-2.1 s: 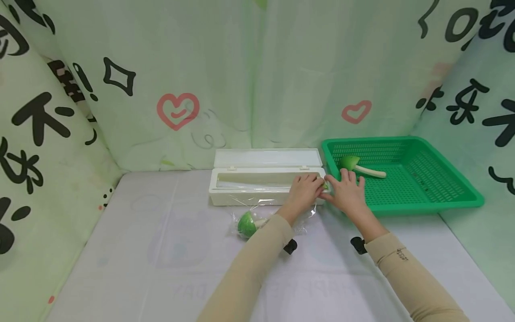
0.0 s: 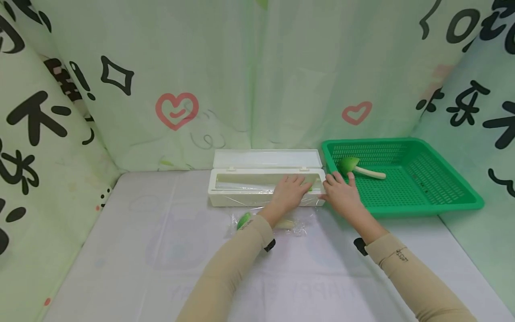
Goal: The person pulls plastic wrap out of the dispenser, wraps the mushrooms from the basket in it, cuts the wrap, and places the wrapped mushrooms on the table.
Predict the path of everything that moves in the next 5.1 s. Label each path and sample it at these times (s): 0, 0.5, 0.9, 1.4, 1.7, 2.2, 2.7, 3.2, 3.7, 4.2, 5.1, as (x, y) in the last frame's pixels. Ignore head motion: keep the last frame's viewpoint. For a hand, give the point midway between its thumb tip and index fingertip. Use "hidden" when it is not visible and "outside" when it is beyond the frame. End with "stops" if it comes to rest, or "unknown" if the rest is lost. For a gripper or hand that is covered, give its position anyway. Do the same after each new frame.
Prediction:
green slide cutter: (310, 189) (305, 188) (291, 189) (254, 189) (231, 189) (214, 189) (215, 189) hidden hidden hidden hidden
clear plastic wrap sheet: (254, 212) (254, 212) (254, 212) (254, 212) (254, 212) (254, 212) (254, 212) (254, 212) (270, 215) stops
left hand: (313, 187) (307, 188) (291, 187) (244, 188) (232, 187) (216, 187) (222, 187) (230, 191) stops

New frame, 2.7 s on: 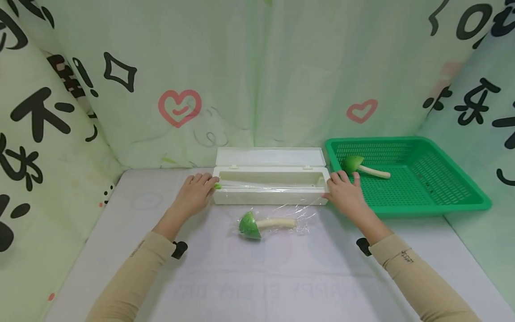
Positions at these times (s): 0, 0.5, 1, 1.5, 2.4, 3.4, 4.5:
left hand: (225, 185) (233, 190) (231, 188) (228, 191) (231, 192) (231, 194) (227, 205)
right hand: (331, 191) (331, 190) (331, 191) (331, 190) (331, 191) (329, 192) (334, 213)

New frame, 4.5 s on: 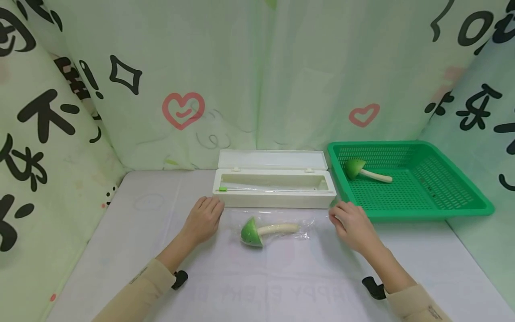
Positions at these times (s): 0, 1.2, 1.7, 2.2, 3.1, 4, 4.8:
clear plastic wrap sheet: (276, 224) (277, 233) (279, 230) (272, 227) (269, 226) stops
left hand: (229, 207) (246, 246) (249, 241) (245, 222) (247, 224) (259, 232) (258, 230)
right hand: (336, 217) (323, 246) (325, 247) (296, 224) (288, 227) (288, 226) (274, 222)

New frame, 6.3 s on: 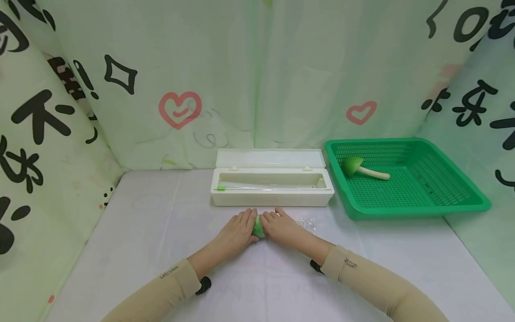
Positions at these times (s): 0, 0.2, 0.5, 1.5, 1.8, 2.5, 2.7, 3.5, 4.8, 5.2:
green-capped toy mushroom: (260, 226) (260, 226) (260, 227) (269, 225) (268, 224) (268, 224) (268, 223) (269, 221) (196, 202) (161, 207)
clear plastic wrap sheet: (305, 224) (306, 223) (307, 224) (276, 225) (275, 224) (273, 224) (273, 224) (272, 222) (203, 204) (166, 209)
left hand: (264, 223) (264, 224) (264, 224) (264, 223) (263, 223) (267, 223) (268, 222) (265, 220) (192, 204) (158, 208)
right hand: (270, 223) (270, 222) (271, 223) (302, 224) (296, 220) (288, 221) (289, 221) (289, 219) (232, 201) (201, 209)

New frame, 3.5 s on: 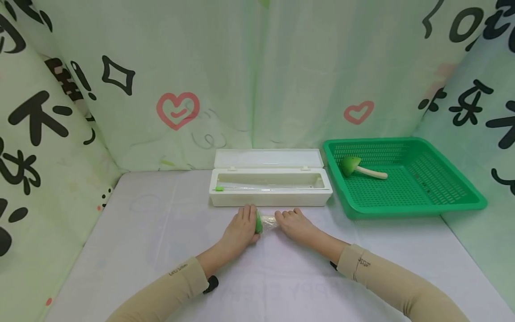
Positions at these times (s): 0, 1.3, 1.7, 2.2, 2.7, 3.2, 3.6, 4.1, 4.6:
green-capped toy mushroom: (267, 221) (195, 202) (159, 208) (152, 213) (152, 214) stops
clear plastic wrap sheet: (270, 222) (201, 204) (165, 210) (158, 214) (157, 215) stops
left hand: (264, 220) (190, 204) (156, 209) (148, 213) (149, 212) (149, 211) (163, 204) (213, 180) (240, 184)
right hand: (287, 219) (230, 201) (199, 209) (190, 213) (192, 214) (193, 214) (210, 203) (272, 175) (283, 184)

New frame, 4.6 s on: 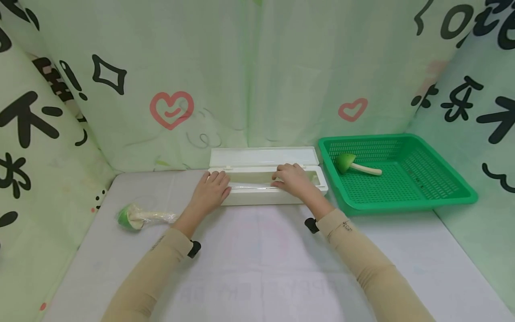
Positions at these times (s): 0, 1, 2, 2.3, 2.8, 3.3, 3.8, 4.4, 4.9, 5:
plastic wrap roll with loose end: (259, 186) (259, 187) (258, 187) (258, 187) (270, 187) (272, 187) (272, 188) (264, 182) stops
left hand: (236, 183) (237, 185) (234, 183) (244, 185) (273, 182) (272, 182) (270, 183) (237, 181) (231, 181) (230, 182)
right hand: (279, 183) (283, 184) (284, 179) (285, 181) (285, 181) (292, 184) (303, 180) (304, 175) (306, 170) (305, 169)

